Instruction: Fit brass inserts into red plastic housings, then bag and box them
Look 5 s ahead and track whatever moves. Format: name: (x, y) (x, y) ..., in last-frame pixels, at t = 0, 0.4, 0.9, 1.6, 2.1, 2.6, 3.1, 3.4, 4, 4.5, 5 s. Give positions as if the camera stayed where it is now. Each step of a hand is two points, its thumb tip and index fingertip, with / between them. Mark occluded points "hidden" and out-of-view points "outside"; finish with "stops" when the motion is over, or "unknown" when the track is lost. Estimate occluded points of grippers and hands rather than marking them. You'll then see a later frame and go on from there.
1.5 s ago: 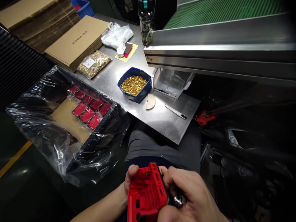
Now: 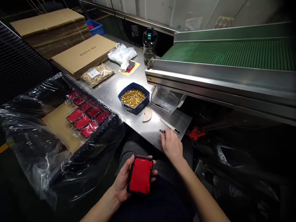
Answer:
red and black plastic housing: (141, 175) (137, 189) (133, 189) (140, 194) (139, 197) (139, 196) (139, 197) (140, 196) (140, 197) (139, 200) (138, 199)
small metal nail clipper: (163, 132) (161, 135) (159, 138) stops
beige half-round pad: (147, 115) (146, 112) (158, 162) (148, 200) (147, 201) (144, 200) (142, 205) (147, 199) (148, 205) (146, 204) (153, 206)
left hand: (135, 155)/(151, 158) (132, 166)/(144, 163) (129, 163)/(141, 167) (139, 167)/(147, 172) (139, 169)/(147, 174) (138, 169)/(148, 175) (140, 171)/(148, 175) (143, 170)/(151, 177) (143, 169)/(150, 184) (139, 171)/(147, 177) (139, 171)/(147, 177)
right hand: (163, 135)/(164, 134) (145, 116)/(152, 113) (158, 164)/(160, 159) (157, 209)/(154, 209) (158, 212)/(153, 209) (156, 215)/(150, 211) (152, 221)/(151, 218) (154, 213)/(154, 211) (155, 215)/(156, 215) (150, 214)/(151, 214) (152, 211)/(154, 213)

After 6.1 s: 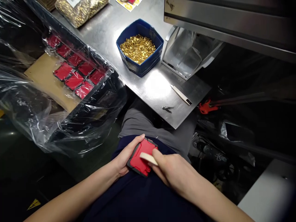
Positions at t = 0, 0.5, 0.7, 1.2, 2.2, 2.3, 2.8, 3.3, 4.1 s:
red and black plastic housing: (142, 157) (136, 150) (135, 144) (133, 137) (125, 135) (126, 136) (119, 135) (121, 139) (121, 144)
beige half-round pad: (149, 158) (171, 122) (163, 91) (162, 82) stops
orange air blow gun: (208, 108) (208, 108) (208, 108) (208, 108) (183, 151) (179, 157) (160, 152) (147, 146) (175, 147)
left hand: (144, 136)/(153, 145) (138, 131)/(146, 134) (132, 129)/(139, 126) (134, 124)/(139, 121) (125, 125)/(126, 120) (127, 127)/(128, 121) (119, 123)/(129, 125) (120, 126)/(129, 126) (130, 145)/(129, 126)
right hand: (155, 168)/(157, 168) (165, 124)/(167, 128) (166, 88)/(169, 89) (172, 118)/(168, 112) unknown

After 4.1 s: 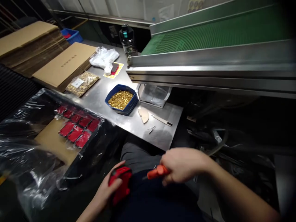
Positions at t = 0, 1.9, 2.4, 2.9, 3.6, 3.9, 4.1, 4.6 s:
red and black plastic housing: (120, 185) (140, 126) (136, 126) stops
orange air blow gun: (158, 172) hidden hidden (191, 122) stops
small clear plastic bag: hidden hidden (151, 103) (148, 99) (168, 145) (174, 118) (163, 104) (164, 103)
left hand: (125, 183)/(125, 162) (131, 116)/(131, 124) (141, 104)/(142, 104) (147, 90)/(149, 95) (162, 134)/(161, 136) (140, 93)/(138, 92) (140, 88)/(137, 89) (142, 92)/(139, 92)

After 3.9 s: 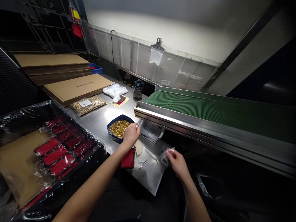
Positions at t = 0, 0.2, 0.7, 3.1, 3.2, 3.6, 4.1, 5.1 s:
red and black plastic housing: (129, 158) (129, 158) (129, 158) (126, 159) (126, 159) (136, 169) (134, 201) (140, 190)
small clear plastic bag: (166, 157) (157, 141) (158, 140) hidden (122, 207) (124, 203) (130, 189) (137, 185)
right hand: (165, 151)/(164, 152) (159, 135)/(159, 136) (160, 135)/(161, 136) (127, 163)/(127, 148) (122, 164)/(124, 151) (135, 175)/(139, 163) (140, 219)/(136, 199) (143, 193)/(142, 190)

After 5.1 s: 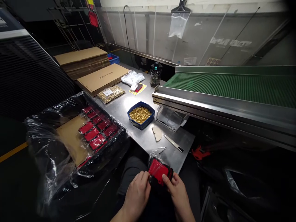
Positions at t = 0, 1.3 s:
red and black plastic housing: (160, 171) (140, 198)
small clear plastic bag: (158, 166) (139, 198)
left hand: (147, 181)/(151, 183) (132, 186)/(153, 175)
right hand: (163, 174)/(162, 172) (159, 198)/(156, 193)

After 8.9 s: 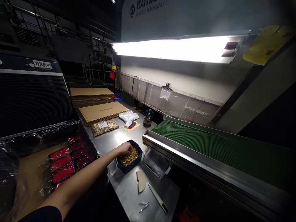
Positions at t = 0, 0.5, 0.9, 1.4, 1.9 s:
handful of brass inserts: (129, 152) (130, 150) (148, 187) (167, 221) outside
left hand: (134, 153)/(133, 151) (136, 147)/(136, 148) (148, 186)/(147, 188) (169, 221)/outside (171, 220)/outside

